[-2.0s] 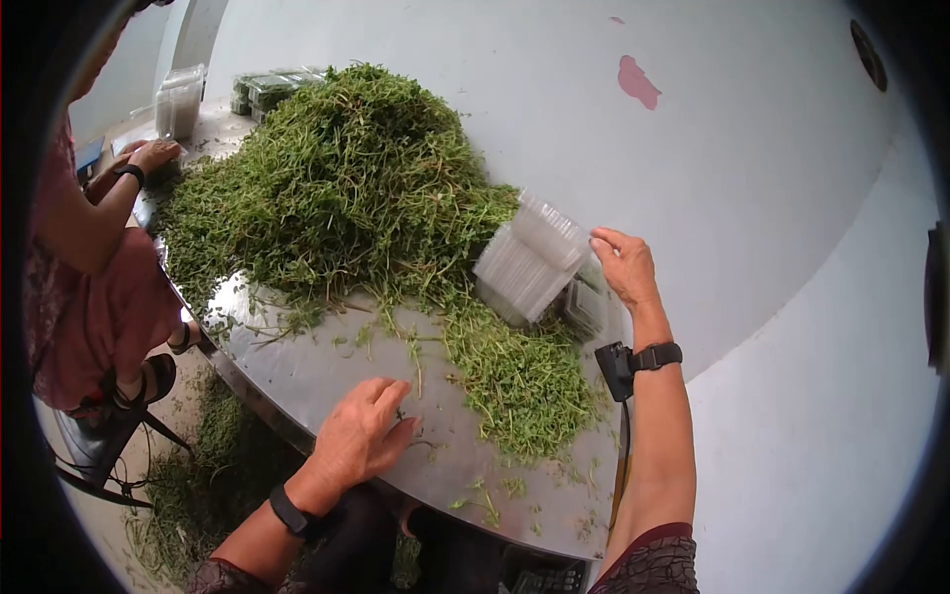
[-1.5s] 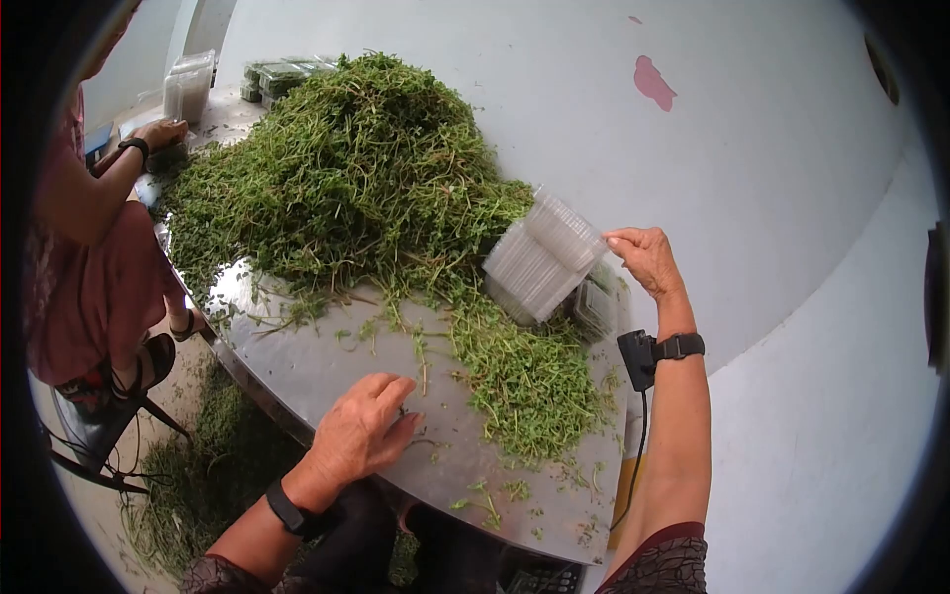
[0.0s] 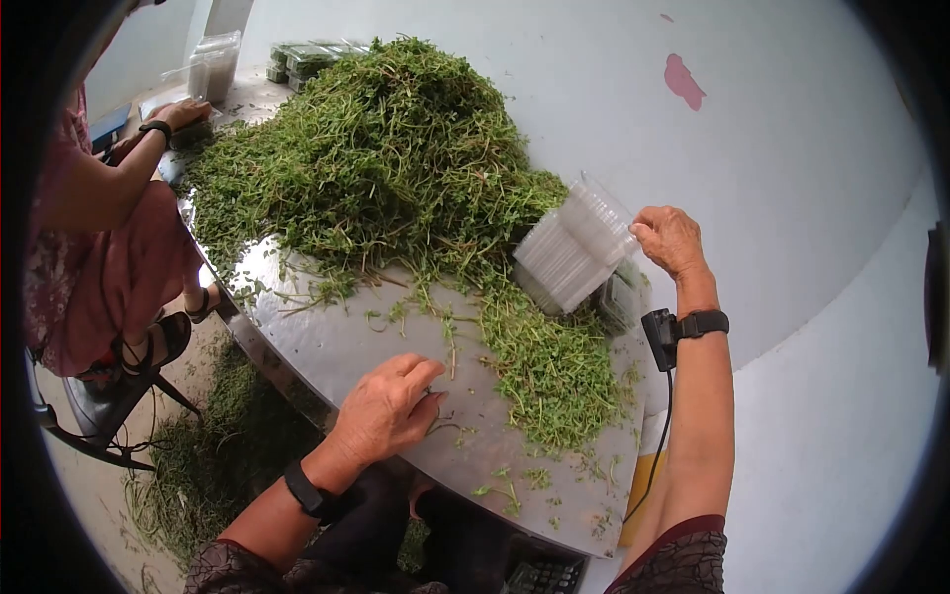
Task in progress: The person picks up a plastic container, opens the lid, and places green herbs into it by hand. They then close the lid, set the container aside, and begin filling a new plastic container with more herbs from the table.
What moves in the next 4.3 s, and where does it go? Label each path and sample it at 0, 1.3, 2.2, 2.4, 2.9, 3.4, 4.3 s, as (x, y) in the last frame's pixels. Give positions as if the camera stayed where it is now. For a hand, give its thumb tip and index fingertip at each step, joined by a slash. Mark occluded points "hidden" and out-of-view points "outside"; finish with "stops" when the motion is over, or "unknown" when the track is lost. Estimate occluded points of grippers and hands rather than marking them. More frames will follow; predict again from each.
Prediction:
clear plastic clamshell container: (600, 218) (619, 198) (617, 195) (616, 194) (641, 180) (617, 192) (522, 453)
left hand: (436, 400)/(440, 371) (432, 395)/(436, 369) (433, 395)/(437, 370) (433, 396)/(438, 370) (430, 394)/(435, 368) (432, 393)/(434, 368) (481, 531)/(504, 433)
right hand: (638, 226)/(641, 228) (657, 193)/(666, 213) (660, 185)/(664, 209) (658, 187)/(664, 209) (667, 183)/(671, 200) (657, 289)/(664, 282) (557, 543)/(559, 535)

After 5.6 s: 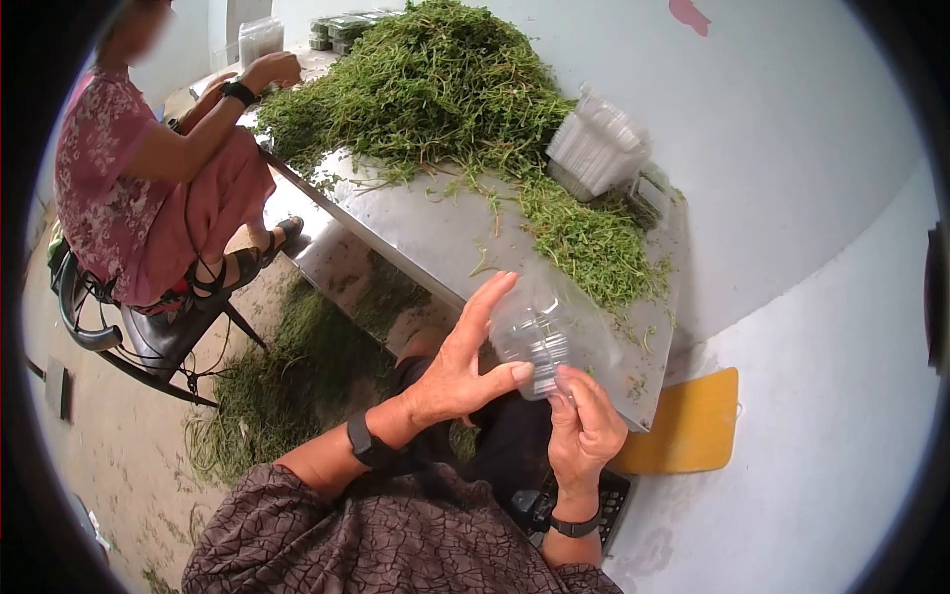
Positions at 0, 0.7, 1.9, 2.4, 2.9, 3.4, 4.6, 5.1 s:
clear plastic clamshell container: (543, 319) (500, 251) (492, 221) (479, 217) (476, 214) (472, 219) (479, 207) (483, 212)
handful of green herbs: hidden hidden hidden hidden (522, 100) (525, 101) (596, 104) (614, 243)
left hand: (526, 380)/(513, 282) (474, 286)/(450, 229) (474, 265)/(495, 251) (475, 265)/(489, 254) (465, 271)/(485, 255) (477, 280)/(488, 257) (464, 267)/(482, 252) (459, 258)/(473, 248)
right hand: (554, 389)/(562, 377) (539, 359)/(545, 342) (606, 265)/(613, 242) (574, 192)/(576, 173) (507, 115)/(521, 69) (509, 131)/(509, 84) (612, 102)/(608, 84) (646, 219)/(653, 186)

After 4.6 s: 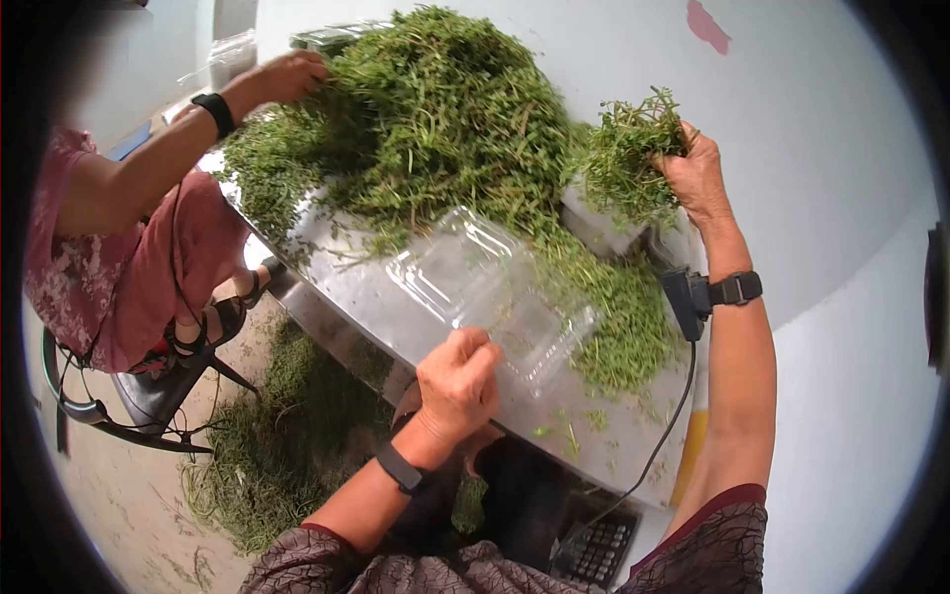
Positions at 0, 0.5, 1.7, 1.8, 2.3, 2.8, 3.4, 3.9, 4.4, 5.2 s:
clear plastic clamshell container: (490, 294) (495, 302) (489, 302) (493, 302) (495, 303) (511, 314) (521, 319) (527, 319) (536, 324) (528, 320)
handful of green herbs: (632, 154) (642, 322) (634, 328) (636, 330) (633, 322) (639, 336) stops
left hand: (472, 368)/(495, 354) (466, 356)/(484, 351) (458, 348)/(473, 347) (457, 348)/(471, 347) (458, 345)/(474, 346) (469, 355)/(502, 339) (498, 361)/(533, 353) (502, 369)/(539, 364) (506, 368)/(528, 369) (505, 370)/(525, 371)
right hand: (649, 151)/(645, 127) (680, 298)/(689, 253) (630, 363)/(614, 359) (628, 353)/(612, 344) (616, 314)/(615, 315) (680, 393)/(686, 368) (647, 444)/(655, 427) (651, 445)/(660, 430) (651, 421)/(660, 406) (682, 375)/(677, 374)

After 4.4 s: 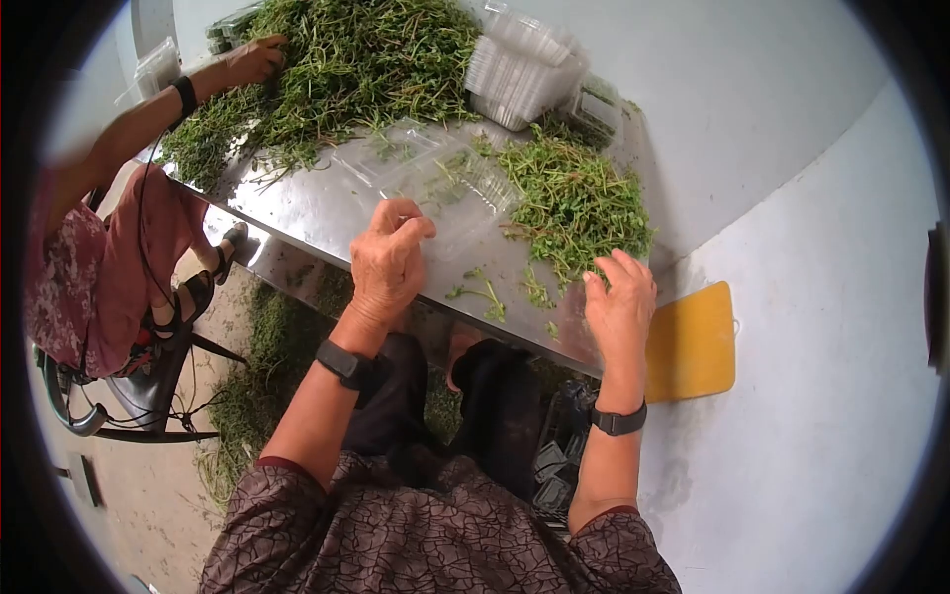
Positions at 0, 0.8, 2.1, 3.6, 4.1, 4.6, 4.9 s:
green herb sprig: hidden (592, 243) (438, 221) stops
right hand: (594, 279)/(601, 261) (600, 208)/(596, 211) (565, 279)/(571, 273) (561, 287)/(567, 281) (560, 286)/(563, 282) (622, 233)/(626, 221) (602, 178)/(615, 176)

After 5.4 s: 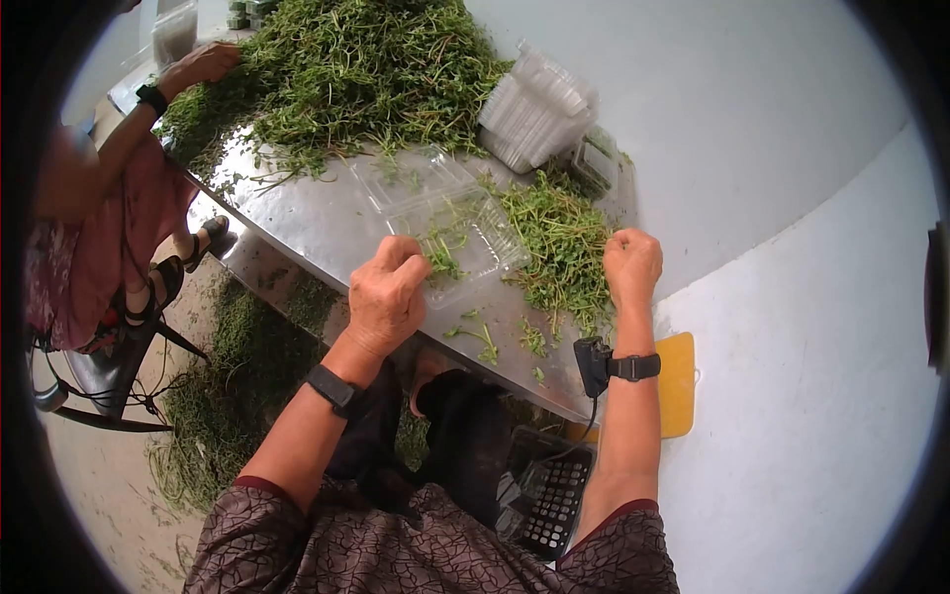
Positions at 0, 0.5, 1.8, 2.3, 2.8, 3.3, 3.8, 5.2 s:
left hand: (408, 276)/(421, 271) (406, 273)/(418, 271) (409, 278)/(422, 272) (404, 276)/(418, 273) (405, 278)/(420, 273) (404, 279)/(419, 273) (412, 277)/(422, 272) (404, 271)/(428, 246)
right hand: (615, 244)/(613, 243) (577, 211)/(578, 202) (633, 224)/(636, 221) (590, 243)/(590, 233) (582, 285)/(574, 277) (571, 233)/(569, 222) (534, 242)/(530, 229) (537, 302)/(539, 284)

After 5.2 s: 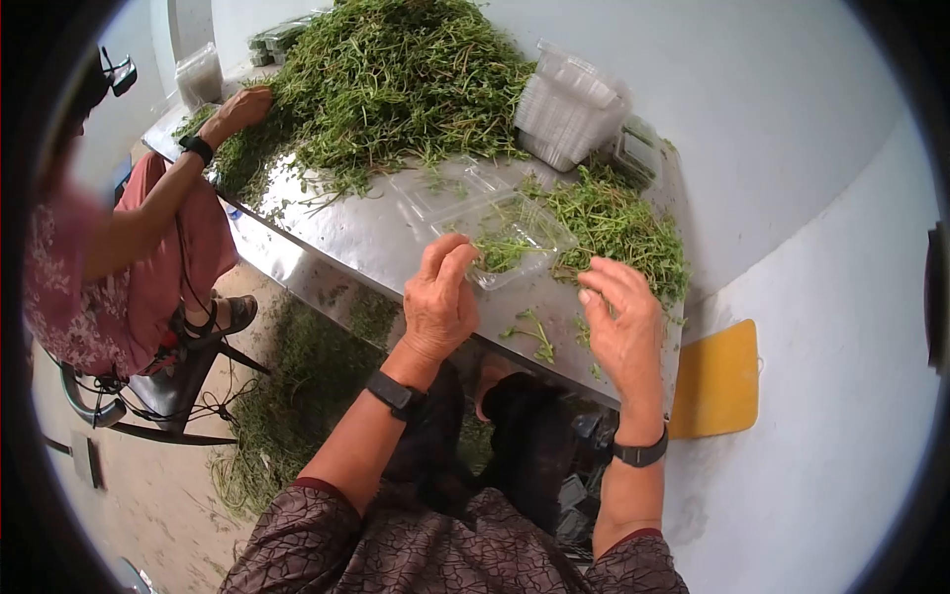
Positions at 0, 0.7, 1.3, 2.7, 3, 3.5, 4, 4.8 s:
clear plastic clamshell container: (484, 223) (476, 218) (467, 219) (450, 215) (451, 216) (441, 212) (440, 215) (478, 212)
green herb sprig: hidden hidden hidden (572, 218) (615, 207) (537, 177) (481, 221) hidden
left hand: (454, 276)/(473, 251) (486, 293)/(498, 267) (478, 284)/(487, 262) (490, 284)/(483, 264) (492, 285)/(485, 264) (492, 286)/(483, 265) (491, 285)/(484, 261) (513, 268)/(495, 228)
right hand: (586, 296)/(586, 278) (577, 338)/(577, 330) unknown

